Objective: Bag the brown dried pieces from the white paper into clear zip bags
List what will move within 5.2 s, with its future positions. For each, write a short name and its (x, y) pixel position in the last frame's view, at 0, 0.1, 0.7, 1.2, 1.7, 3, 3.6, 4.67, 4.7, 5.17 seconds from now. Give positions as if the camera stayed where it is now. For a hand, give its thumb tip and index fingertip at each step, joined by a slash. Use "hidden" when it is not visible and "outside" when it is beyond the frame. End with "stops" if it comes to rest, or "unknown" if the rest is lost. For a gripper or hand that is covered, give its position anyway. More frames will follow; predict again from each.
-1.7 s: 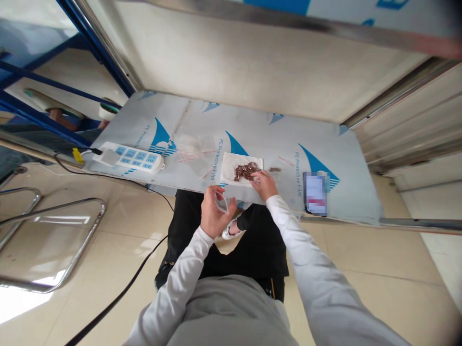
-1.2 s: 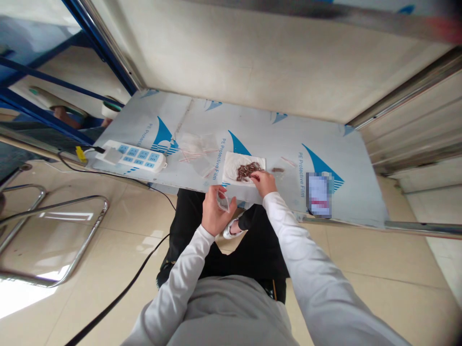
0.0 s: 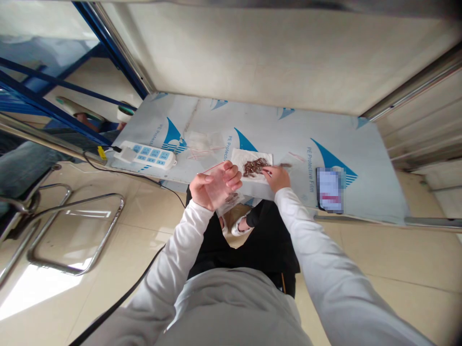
clear zip bag: (222, 192) (223, 192) (242, 194) (238, 191) (241, 187) (250, 190) (251, 192) (252, 198) stops
left hand: (212, 165)/(224, 175) (214, 166)/(224, 175) (257, 196)/(251, 182) (249, 191)/(240, 182) (226, 176)/(237, 169) (250, 183)/(249, 186) (254, 187)/(253, 188) (256, 192)/(255, 192) (256, 192)/(255, 192) (252, 190)/(256, 194)
right hand: (263, 172)/(262, 170) (263, 172)/(261, 170) (242, 189)/(233, 188) (261, 169)/(264, 168) (244, 189)/(244, 185) (257, 186)/(257, 187) (259, 188)/(258, 191) (261, 193)/(259, 195) stops

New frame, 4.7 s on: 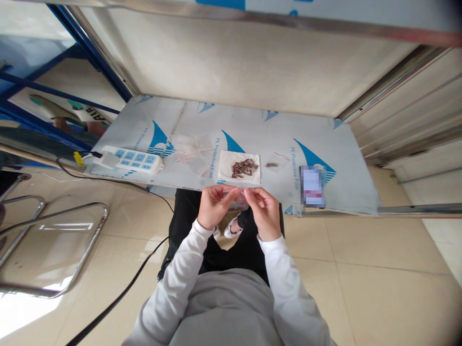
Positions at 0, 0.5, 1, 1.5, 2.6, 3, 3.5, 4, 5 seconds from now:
clear zip bag: (237, 198) (235, 199) (275, 163) stops
clear zip bag: hidden hidden (195, 165) (222, 189) (219, 202) (223, 197) (223, 198) (218, 198) (219, 200)
pinch of brown dried pieces: hidden hidden hidden hidden (250, 171) (243, 174) (222, 194) hidden hidden
pinch of brown dried pieces: hidden hidden hidden hidden hidden hidden hidden (247, 172) (215, 197)
left hand: (241, 192)/(240, 192) (237, 190)/(241, 194) (204, 172)/(201, 168) (220, 178)/(218, 178) (228, 204)/(223, 198) (232, 199)/(226, 191) (233, 200)/(227, 192) (228, 198)/(221, 192) (229, 200)/(222, 192)
right hand: (246, 193)/(244, 194) (243, 193)/(241, 194) (280, 151)/(286, 155) (222, 176)/(221, 177) (254, 170)/(250, 168) (245, 175)/(242, 171) (232, 192)/(228, 187) (250, 174)/(246, 174) (222, 199)/(220, 193)

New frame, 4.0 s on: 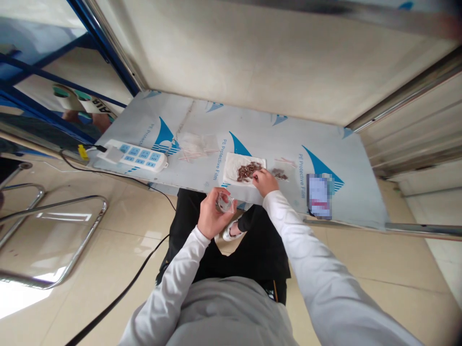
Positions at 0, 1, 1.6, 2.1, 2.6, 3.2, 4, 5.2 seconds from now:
clear zip bag: (224, 204) (226, 206) (221, 203) (230, 205) (242, 202) (236, 211) (241, 206) (243, 214)
pinch of brown dried pieces: (252, 176) (223, 204) hidden hidden hidden hidden hidden hidden
left hand: (234, 204)/(228, 197) (236, 206)/(230, 198) (233, 203)/(225, 197) (241, 210)/(235, 200) (229, 203)/(231, 199) (234, 205)/(231, 204) (229, 200)/(228, 198) (241, 210)/(240, 209)
right hand: (255, 179)/(251, 178) (231, 207)/(228, 199) (251, 177)/(249, 176) (231, 215)/(230, 213) (255, 210)/(251, 212) (240, 208)/(239, 207) (254, 206)/(254, 205) (253, 211)/(251, 210)

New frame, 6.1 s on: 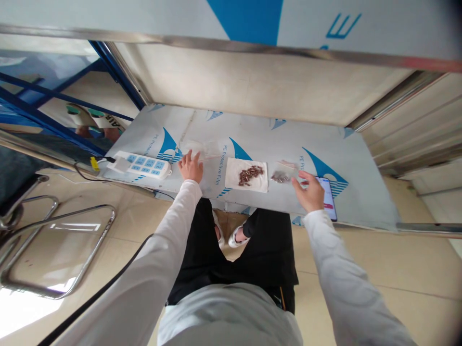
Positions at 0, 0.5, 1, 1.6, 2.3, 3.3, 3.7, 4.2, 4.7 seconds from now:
clear zip bag: (192, 157) (215, 172) (239, 206) (223, 207) (228, 204) (231, 204) (223, 203) stops
left hand: (201, 163)/(200, 155) (221, 177)/(221, 173) (244, 217)/(243, 189) (230, 208)/(227, 202) (234, 204)/(231, 198) (239, 206)/(238, 197) (232, 201)/(227, 197) stops
right hand: (293, 178)/(298, 173) (249, 194)/(247, 190) (243, 203)/(243, 215) (248, 181)/(244, 179) (250, 177)/(248, 177) (237, 202)/(233, 202) (244, 185)/(239, 182) (243, 182)/(242, 181) (236, 181)/(235, 180)

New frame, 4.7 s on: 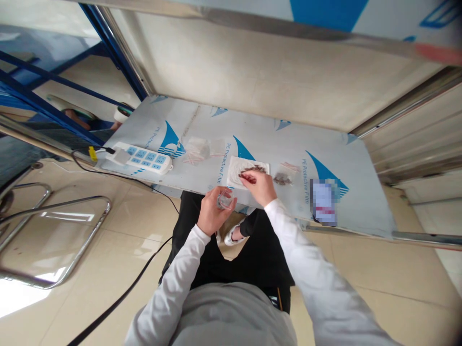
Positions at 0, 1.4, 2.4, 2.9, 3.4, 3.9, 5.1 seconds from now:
clear zip bag: (225, 202) (245, 206) (247, 208) (249, 215) (252, 221) (288, 174) (288, 174)
left hand: (234, 200)/(230, 195) (239, 203)/(237, 203) (246, 207)/(242, 209) (256, 212)/(255, 213) (259, 209)/(262, 210) (210, 167)/(215, 175) (197, 157)/(197, 160)
right hand: (240, 180)/(239, 180) (256, 212)/(261, 193) (260, 211)/(259, 210) (268, 213)/(267, 215) (265, 212)/(263, 211) (275, 183)/(272, 180) (265, 237)/(261, 230)

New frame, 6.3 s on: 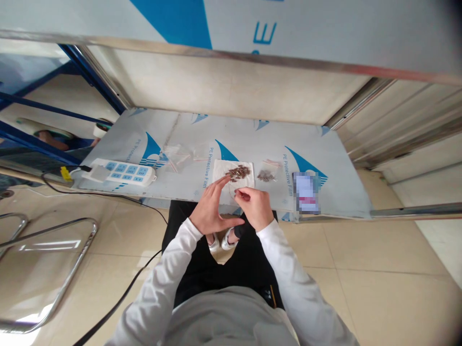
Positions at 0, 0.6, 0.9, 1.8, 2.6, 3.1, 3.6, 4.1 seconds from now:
clear zip bag: (229, 198) (221, 203) (220, 204) (222, 198) (220, 201) (224, 202) (216, 200) (215, 199)
left hand: (241, 213)/(234, 182) (228, 203)/(222, 190) (228, 204)/(222, 192) (229, 200)/(225, 186) (230, 202)/(225, 189) (232, 202)/(229, 188) (227, 199)/(222, 187) (227, 199)/(222, 187)
right hand: (236, 194)/(233, 197) (243, 176)/(242, 173) (244, 174)/(241, 172) (240, 181)/(236, 178) (243, 172)/(240, 170) (226, 198)/(221, 196) (238, 179)/(233, 177) (228, 184)/(227, 181)

